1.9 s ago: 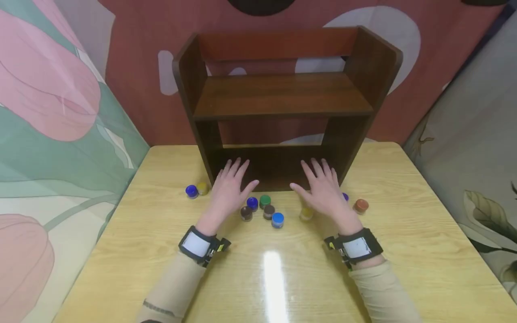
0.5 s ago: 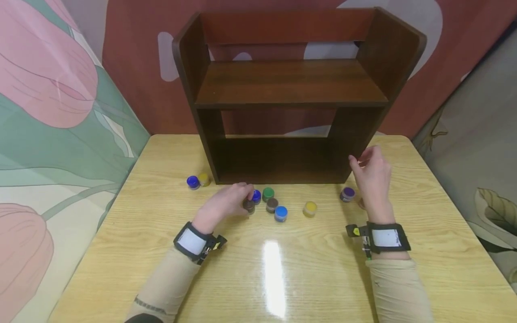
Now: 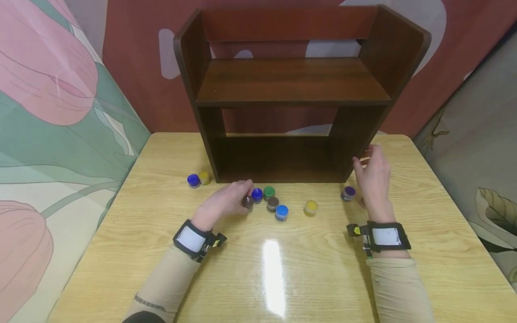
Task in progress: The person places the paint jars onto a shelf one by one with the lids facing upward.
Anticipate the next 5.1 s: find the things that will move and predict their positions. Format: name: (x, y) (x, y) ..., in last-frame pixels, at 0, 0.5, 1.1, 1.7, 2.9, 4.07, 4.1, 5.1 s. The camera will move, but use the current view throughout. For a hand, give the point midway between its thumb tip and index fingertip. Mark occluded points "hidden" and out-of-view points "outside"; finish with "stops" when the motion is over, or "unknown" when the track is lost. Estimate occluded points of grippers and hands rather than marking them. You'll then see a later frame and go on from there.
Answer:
brown-lidded paint jar: (248, 202) (244, 197) (242, 190) (243, 190) (242, 190) (243, 181) (243, 180) (242, 160)
left hand: (251, 205) (253, 200) (252, 193) (251, 194) (248, 192) (250, 183) (250, 183) (248, 161)

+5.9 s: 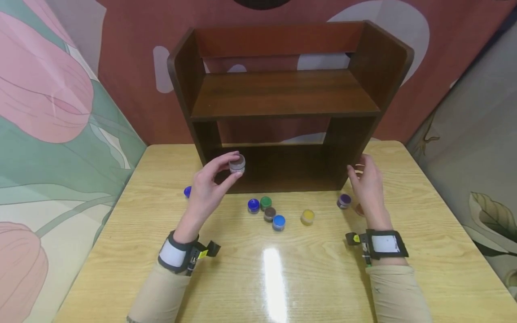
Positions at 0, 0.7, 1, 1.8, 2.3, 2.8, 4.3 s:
brown-lidded paint jar: (237, 164) (231, 157) (226, 151) (220, 128) (220, 110) (223, 99) (217, 93)
left hand: (242, 166) (236, 159) (232, 153) (224, 129) (225, 110) (229, 98) (222, 94)

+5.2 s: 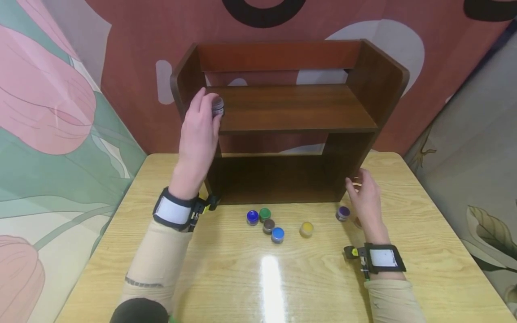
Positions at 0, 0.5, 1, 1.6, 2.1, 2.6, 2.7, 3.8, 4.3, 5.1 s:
left hand: (221, 107) (230, 140) (247, 181) (255, 219) (255, 219) (258, 217) (258, 217) (258, 214) stops

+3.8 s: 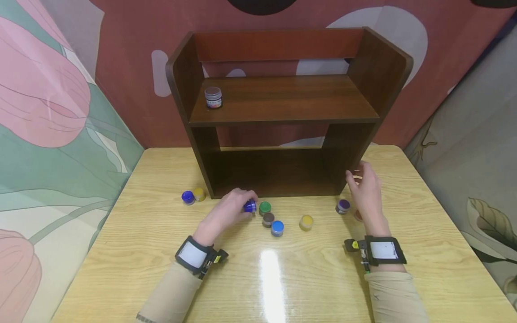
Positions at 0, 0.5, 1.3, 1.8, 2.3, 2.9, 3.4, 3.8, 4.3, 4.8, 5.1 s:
dark blue-lidded paint jar: (250, 206) (250, 206) (248, 209) (250, 210) (249, 209) (248, 208) (249, 205) (251, 195) (251, 186) (247, 180) (244, 176)
left hand: (257, 208) (257, 207) (253, 209) (257, 212) (253, 207) (254, 207) (256, 205) (256, 195) (256, 185) (251, 180) (249, 177)

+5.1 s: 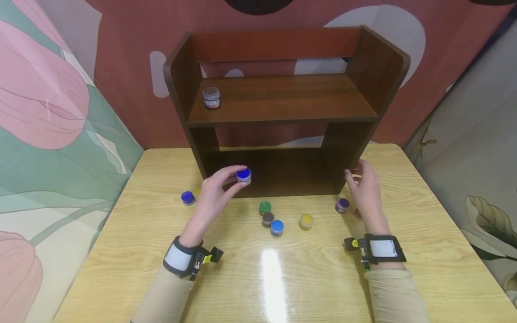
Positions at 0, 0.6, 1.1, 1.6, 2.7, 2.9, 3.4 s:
dark blue-lidded paint jar: (243, 176) (241, 167) (234, 146) (239, 129) (247, 104) (248, 101) hidden
left hand: (248, 176) (244, 166) (239, 146) (244, 129) (252, 104) (254, 101) unknown

